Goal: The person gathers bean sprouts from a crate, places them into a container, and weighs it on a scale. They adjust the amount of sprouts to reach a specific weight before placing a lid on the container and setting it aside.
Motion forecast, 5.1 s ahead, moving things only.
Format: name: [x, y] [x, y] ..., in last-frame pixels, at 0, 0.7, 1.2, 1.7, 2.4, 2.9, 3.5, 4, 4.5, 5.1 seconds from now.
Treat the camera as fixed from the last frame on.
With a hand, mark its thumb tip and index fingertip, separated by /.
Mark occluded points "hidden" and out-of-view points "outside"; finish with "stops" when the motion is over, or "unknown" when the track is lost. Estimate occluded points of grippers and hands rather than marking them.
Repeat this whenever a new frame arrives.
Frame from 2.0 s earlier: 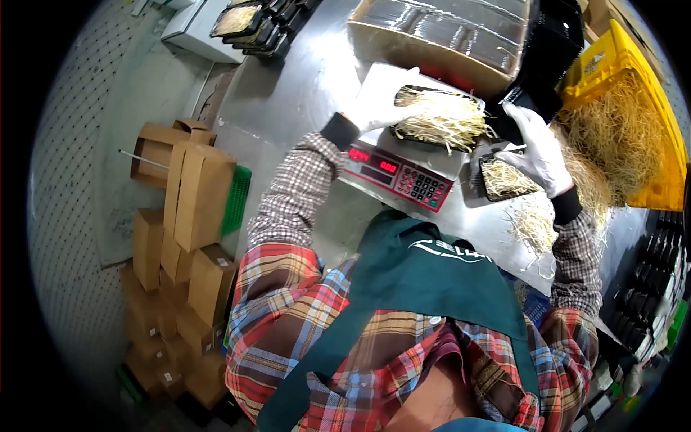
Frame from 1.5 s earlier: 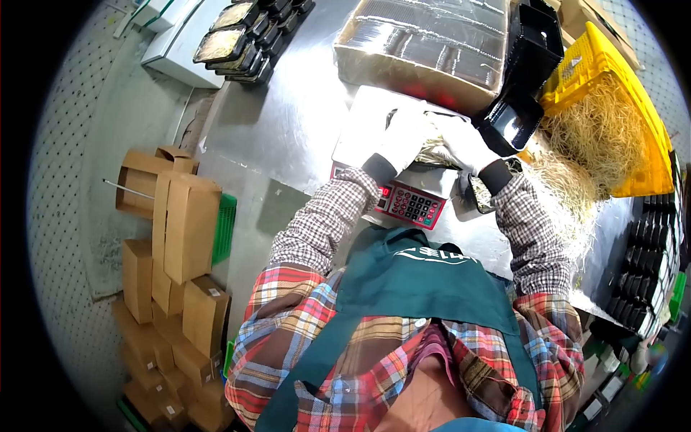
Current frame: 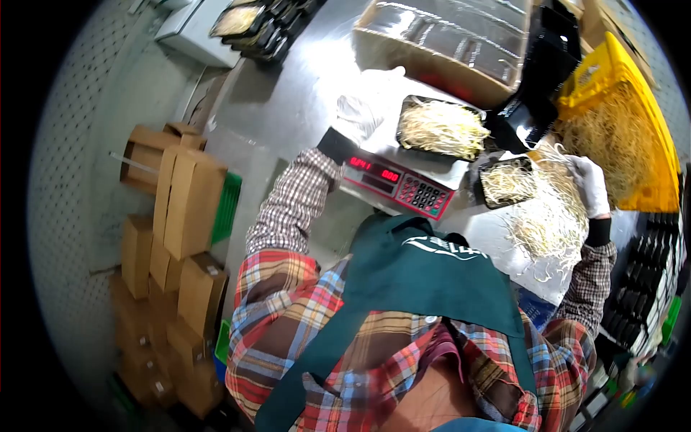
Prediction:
small pinch of bean sprouts: [555, 159] [527, 149] [503, 142] [480, 121] hidden hidden hidden hidden hidden hidden
left hand: [389, 89]/[394, 78] [436, 124]/[438, 93] [438, 122]/[441, 104] [402, 91]/[415, 78] [437, 118]/[436, 107] [435, 130]/[431, 101] [447, 145]/[445, 104] [433, 121]/[438, 105] [418, 150]/[401, 99] [429, 144]/[428, 93]
right hand: [571, 168]/[567, 161] [511, 154]/[517, 125] [523, 151]/[520, 143] [489, 133]/[485, 124] [445, 119]/[448, 107] [486, 109]/[475, 100] [458, 112]/[455, 108] [459, 110]/[457, 100] [473, 66]/[470, 50] [443, 112]/[442, 85]

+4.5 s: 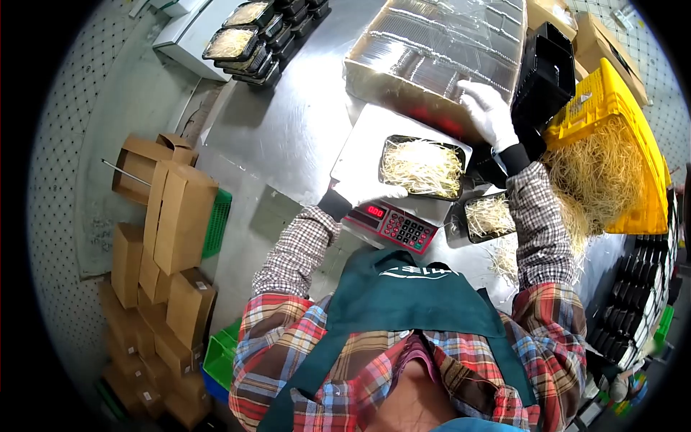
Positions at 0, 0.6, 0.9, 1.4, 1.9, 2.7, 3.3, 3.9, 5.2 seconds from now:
black tray of bean sprouts: [422, 167] [422, 167] [422, 167] [422, 167] [422, 167] [434, 165] [431, 171] [423, 171] [396, 195]
clear plastic lid: hidden hidden hidden [390, 123] [415, 209] [436, 162] [431, 169] [423, 169] [396, 193]
left hand: [404, 191]/[389, 140] [414, 185]/[416, 134] [407, 185]/[401, 128] [333, 113]/[354, 104] [380, 211]/[379, 184] [428, 154]/[426, 130] [423, 159]/[417, 141] [390, 171]/[385, 172] [375, 180]/[366, 169]
right hand: [462, 106]/[460, 90] [429, 156]/[430, 128] [463, 70]/[461, 59] [456, 152]/[450, 145] [459, 209]/[459, 186] [461, 146]/[461, 140] [457, 173]/[463, 176] [455, 173]/[462, 177] [424, 185]/[430, 170]

